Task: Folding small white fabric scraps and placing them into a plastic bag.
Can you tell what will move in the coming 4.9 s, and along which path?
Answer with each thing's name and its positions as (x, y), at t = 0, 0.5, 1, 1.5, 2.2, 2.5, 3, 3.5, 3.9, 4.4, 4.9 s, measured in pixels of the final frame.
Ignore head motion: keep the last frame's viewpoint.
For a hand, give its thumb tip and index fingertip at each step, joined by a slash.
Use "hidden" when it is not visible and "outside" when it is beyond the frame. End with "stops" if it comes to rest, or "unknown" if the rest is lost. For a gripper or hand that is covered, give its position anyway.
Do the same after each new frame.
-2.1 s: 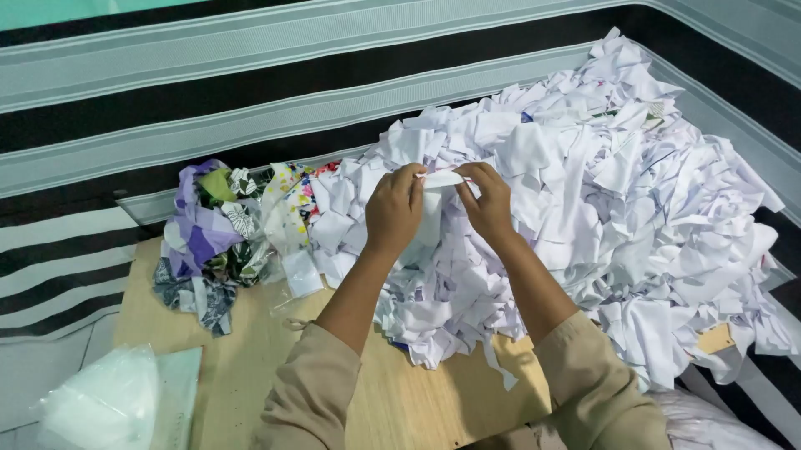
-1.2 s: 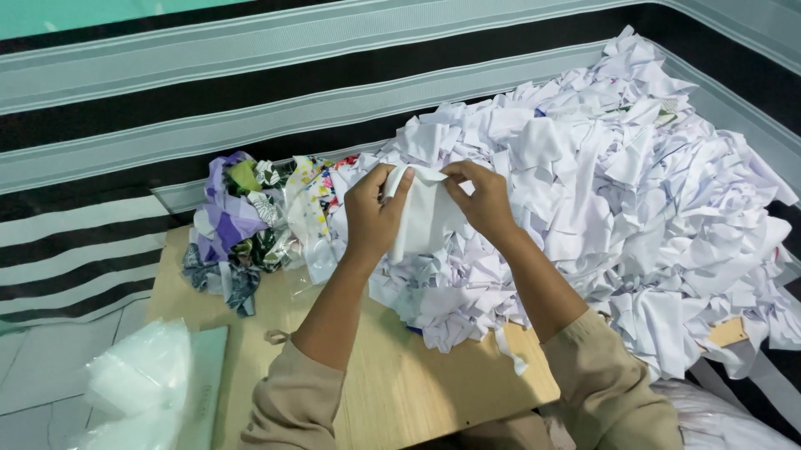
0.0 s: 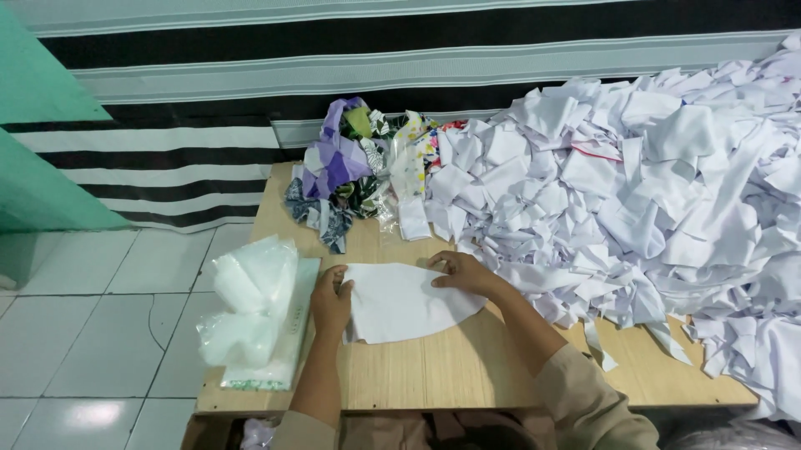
long white fabric strip: hidden hidden hidden hidden (575, 174) (588, 176) (607, 169) (617, 179) (607, 188) (629, 178) (624, 195)
left hand: (351, 283)/(345, 269) (346, 310)/(329, 284) (429, 288)/(430, 271) (512, 216)/(514, 205) (581, 189)/(576, 161) (564, 180)/(564, 174) (595, 166)/(597, 160) (563, 185)/(559, 182) (563, 198)/(549, 188) (550, 203)/(538, 195) (545, 208)/(541, 207)
right hand: (435, 285)/(432, 267) (456, 290)/(448, 260) (448, 282)/(449, 280) (558, 197)/(542, 184) (592, 166)/(590, 162) (619, 151)/(616, 151) (625, 153)/(618, 152) (672, 143)/(666, 140) (642, 152)/(641, 148) (700, 145)/(700, 137) (718, 143)/(710, 151)

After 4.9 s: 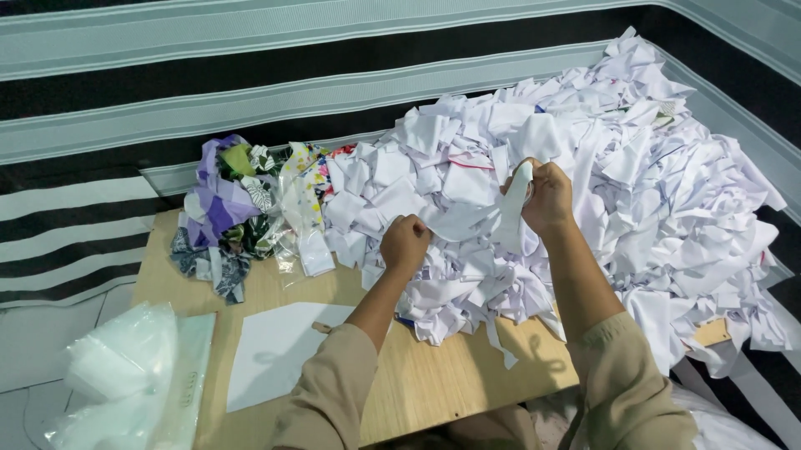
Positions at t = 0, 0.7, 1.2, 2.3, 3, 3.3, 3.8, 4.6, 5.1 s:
long white fabric strip: (482, 216) (458, 223) (457, 201) (440, 189) (313, 312) (305, 343) (311, 340) (292, 346) (273, 355)
left hand: (425, 234)/(422, 233) (425, 217)/(416, 216) (446, 190)/(459, 161) (419, 126)/(426, 93) (228, 309)/(220, 296) (226, 357)/(218, 346) (216, 368)/(209, 355) (281, 329)/(288, 322) (278, 332)/(279, 330)
right hand: (535, 168)/(531, 174) (482, 191)/(488, 197) (459, 195)/(455, 182) (435, 222)/(425, 214) (407, 291)/(402, 287) (382, 319)/(371, 306) (417, 294)/(413, 283) (309, 332)/(320, 317) (285, 321)/(288, 315)

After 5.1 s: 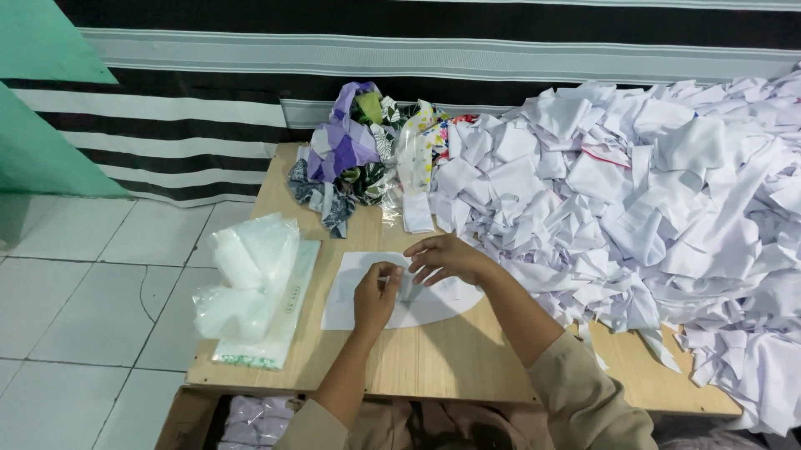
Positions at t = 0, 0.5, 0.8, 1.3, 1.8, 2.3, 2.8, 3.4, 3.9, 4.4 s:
wide white fabric scrap: (403, 307) (403, 307) (403, 307) (403, 307) (403, 307) (403, 307) (403, 307) (390, 289) (384, 290) (382, 292)
long white fabric strip: (408, 285) (422, 277) (424, 273) (417, 269) (416, 272) (418, 273) (402, 271) (384, 271) stops
left hand: (400, 269)/(395, 268) (412, 291)/(404, 282) (407, 287)/(400, 284) (371, 274)/(364, 258) (376, 276)/(362, 259) (360, 280)/(351, 256) (465, 327)/(459, 284) (458, 308)/(446, 281) (442, 286)/(428, 269) (422, 292)/(420, 267)
right hand: (414, 260)/(411, 256) (449, 276)/(456, 270) (453, 276)/(457, 270) (454, 279)/(455, 267) (457, 279)/(456, 266) (458, 281)/(457, 265) (463, 284)/(474, 275) (450, 274)/(456, 264) (441, 269)/(441, 252) (450, 263)/(441, 244)

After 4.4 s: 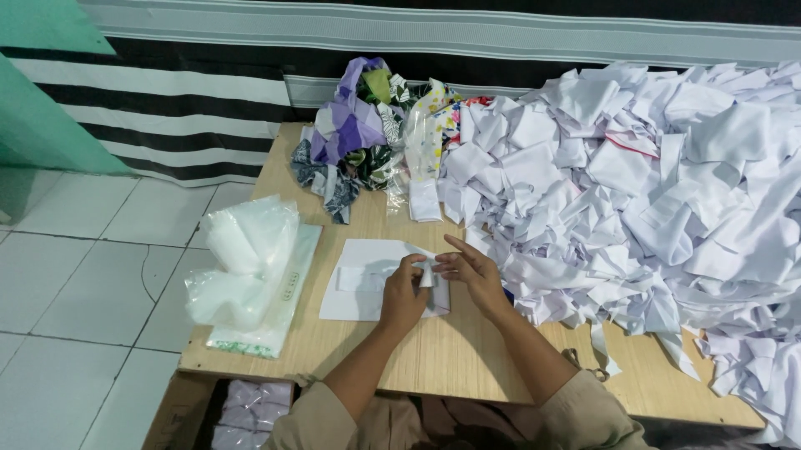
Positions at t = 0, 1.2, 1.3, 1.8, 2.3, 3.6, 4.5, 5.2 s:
wide white fabric scrap: (380, 288) (398, 278) (397, 277) (383, 286) (388, 285) (416, 264) (421, 285) (419, 287)
left hand: (425, 285)/(424, 260) (392, 264)/(385, 247) (389, 264)/(381, 247) (350, 265)/(329, 260) (362, 265)/(352, 260) (431, 289)/(430, 273) (405, 295)/(409, 277) (394, 331)/(399, 303)
right hand: (454, 257)/(447, 237) (406, 316)/(403, 272) (405, 316)/(403, 271) (404, 321)/(400, 273) (402, 322)/(398, 278) (439, 266)/(438, 267) (440, 269)/(442, 268) (423, 287)/(419, 286)

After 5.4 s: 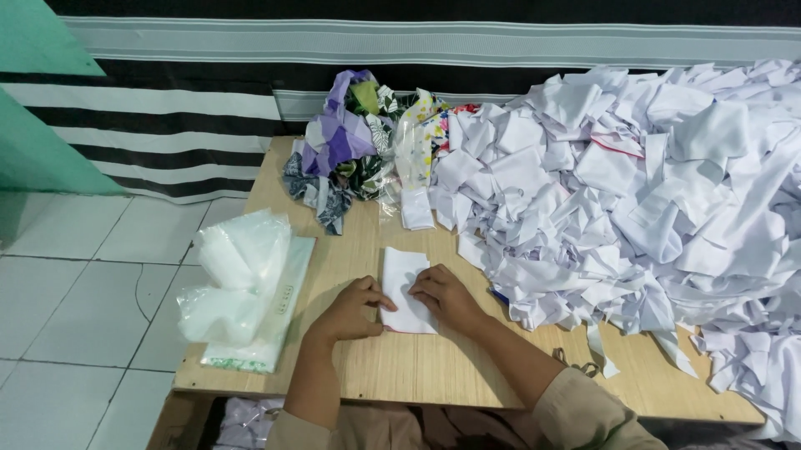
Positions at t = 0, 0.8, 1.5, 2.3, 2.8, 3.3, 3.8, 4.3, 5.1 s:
wide white fabric scrap: (407, 290) (410, 276) (409, 275) (408, 272) (408, 273) (404, 273) (408, 271) (409, 269) (414, 265)
left hand: (380, 330)/(390, 312) (394, 287)/(390, 288) (398, 296)/(394, 288) (395, 282)/(386, 277) (387, 281)/(393, 283) (391, 300)/(393, 284) (399, 289)/(396, 283) (392, 276)/(388, 275) (392, 254)/(388, 260)
right hand: (416, 294)/(412, 292) (411, 319)/(408, 275) (431, 293)/(415, 267) (428, 287)/(424, 259) (427, 281)/(423, 275) (416, 300)/(415, 285) (426, 288)/(422, 280) (425, 277)/(423, 266) (426, 262)/(428, 261)

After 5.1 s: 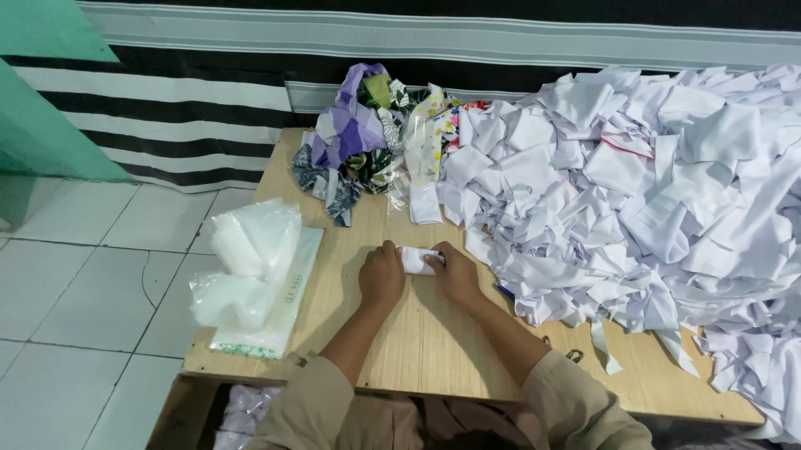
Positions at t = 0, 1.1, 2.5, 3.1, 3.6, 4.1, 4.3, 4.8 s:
wide white fabric scrap: (418, 260) (414, 259) (480, 209) (474, 212) (459, 233) (447, 232) (443, 231) (440, 231)
clear plastic bag with folded fabric: (416, 189) (416, 189) (404, 233) (389, 235) (389, 234) (399, 232) (397, 234) (400, 240)
left hand: (396, 249)/(392, 255) (407, 249)/(397, 246) (369, 237)/(372, 228) (449, 247)/(435, 246) (428, 232)/(427, 239) (459, 244)/(453, 245) (465, 268)/(452, 252) (457, 266)/(456, 263)
right hand: (430, 257)/(432, 256) (425, 257)/(431, 253) (488, 209)/(490, 197) (483, 214)/(485, 201) (466, 232)/(463, 222) (455, 239)/(452, 228) (456, 239)/(453, 227) (456, 244)/(446, 222)

